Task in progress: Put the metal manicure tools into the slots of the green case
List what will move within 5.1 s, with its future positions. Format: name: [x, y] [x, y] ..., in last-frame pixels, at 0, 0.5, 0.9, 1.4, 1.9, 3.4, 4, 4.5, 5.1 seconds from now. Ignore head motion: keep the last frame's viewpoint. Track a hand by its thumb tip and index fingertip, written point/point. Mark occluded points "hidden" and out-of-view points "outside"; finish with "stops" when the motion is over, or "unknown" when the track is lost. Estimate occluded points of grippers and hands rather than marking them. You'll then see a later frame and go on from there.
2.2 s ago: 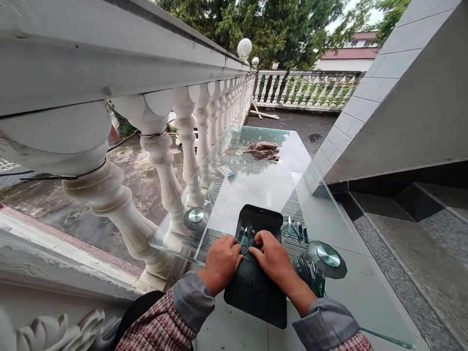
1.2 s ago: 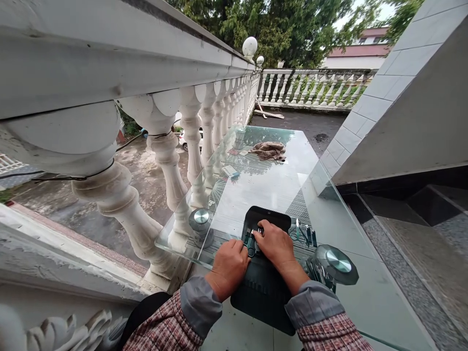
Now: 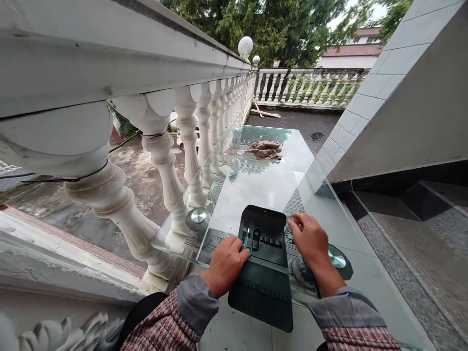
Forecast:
small manicure scissors: [246, 242] [246, 244] [246, 244] [245, 247] [257, 263] [321, 254] stops
left hand: [244, 255]/[245, 257] [239, 249]/[237, 256] [239, 249]/[238, 255] [244, 265]/[239, 248] [240, 264]/[236, 246] [244, 242]/[241, 242] [243, 240]/[241, 239] [243, 244]/[241, 246] [241, 246]/[242, 246]
right hand: [289, 219]/[290, 218] [252, 253]/[251, 258] [251, 253]/[251, 258] [248, 256]/[248, 261] [270, 272]/[264, 276] [259, 239]/[249, 229] [252, 224]/[245, 219] [249, 225]/[247, 227] [248, 226]/[249, 227]

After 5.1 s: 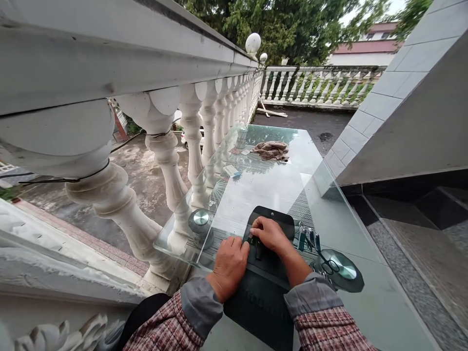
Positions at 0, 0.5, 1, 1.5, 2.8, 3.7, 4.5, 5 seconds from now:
dark green manicure case: [263, 275] [263, 276] [259, 270] [261, 270] [261, 270] [264, 266] [271, 258] [270, 260]
small green nail clipper: [252, 235] [288, 217] [313, 236] [318, 242] stops
left hand: [244, 251]/[245, 250] [245, 253]/[246, 249] [241, 250]/[242, 246] [242, 250]/[243, 246] [243, 250]/[243, 248] [262, 344]/[275, 289] [282, 341]/[287, 284] [275, 341]/[278, 297]
right hand: [253, 230]/[254, 232] [291, 212]/[290, 213] [318, 230]/[315, 227] [322, 255]/[327, 262] [319, 235]/[319, 242] [379, 276]/[376, 273] [352, 304]/[342, 302] [339, 283]/[339, 289]

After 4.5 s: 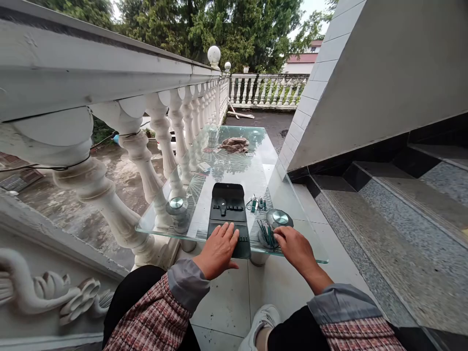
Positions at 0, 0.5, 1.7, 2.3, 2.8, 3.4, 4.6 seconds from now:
slim green metal manicure tool: hidden hidden [263, 233] [248, 227] [231, 230] [253, 212] [244, 225]
left hand: [237, 269]/[239, 233] [232, 270]/[234, 242] [245, 281]/[245, 258] [246, 281]/[247, 258] [243, 286]/[242, 258] [237, 283]/[237, 256] [237, 266]/[242, 254]
right hand: [277, 234]/[274, 236] [271, 224]/[272, 229] [268, 230]/[271, 235] [244, 227]/[243, 222] [229, 222]/[233, 222] [251, 206]/[256, 209] [241, 222]/[243, 222]

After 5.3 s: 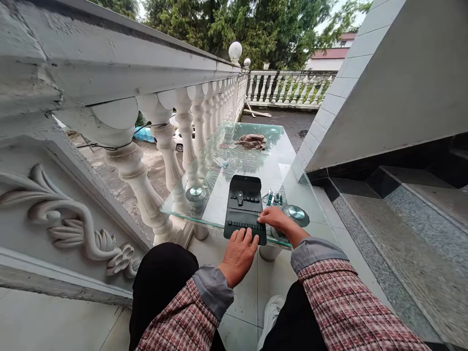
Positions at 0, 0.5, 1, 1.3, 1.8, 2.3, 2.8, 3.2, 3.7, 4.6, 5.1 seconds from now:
slim green metal manicure tool: hidden hidden hidden hidden [288, 224] [287, 223] [290, 218] [274, 214] [264, 216] [260, 223] [261, 225]
right hand: [259, 221]/[261, 223] [260, 214]/[255, 213] [262, 215]/[258, 213] [291, 207]/[288, 204] [292, 221]/[291, 221] [286, 221]/[288, 224] [288, 214]/[289, 218] [272, 207]/[273, 208] [266, 203]/[265, 204] [263, 214]/[263, 219] [286, 206]/[283, 206]

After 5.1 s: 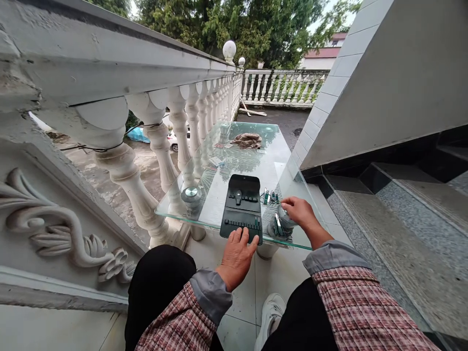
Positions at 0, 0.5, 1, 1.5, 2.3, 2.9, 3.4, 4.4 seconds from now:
slim green metal manicure tool: hidden [282, 223] [284, 222] [287, 217] [257, 213] [256, 219] [256, 221] [257, 222]
right hand: [282, 205]/[279, 205] [284, 221]/[286, 223] [287, 225]/[286, 227] [286, 218]/[284, 217] [256, 211]/[253, 205] [255, 211]/[253, 212] [258, 215]/[253, 217] [264, 214]/[255, 212]

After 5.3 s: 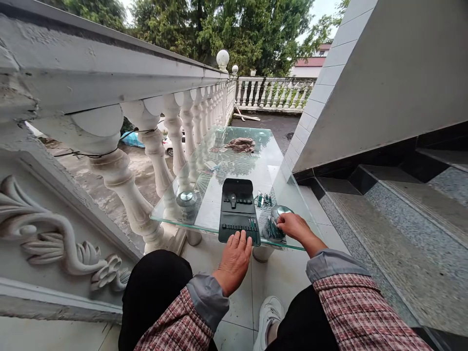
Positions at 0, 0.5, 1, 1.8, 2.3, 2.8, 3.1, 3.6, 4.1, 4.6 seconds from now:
slim green metal manicure tool: [276, 226] [279, 225] [269, 222] [252, 216] [250, 219] [248, 221] [248, 223] stops

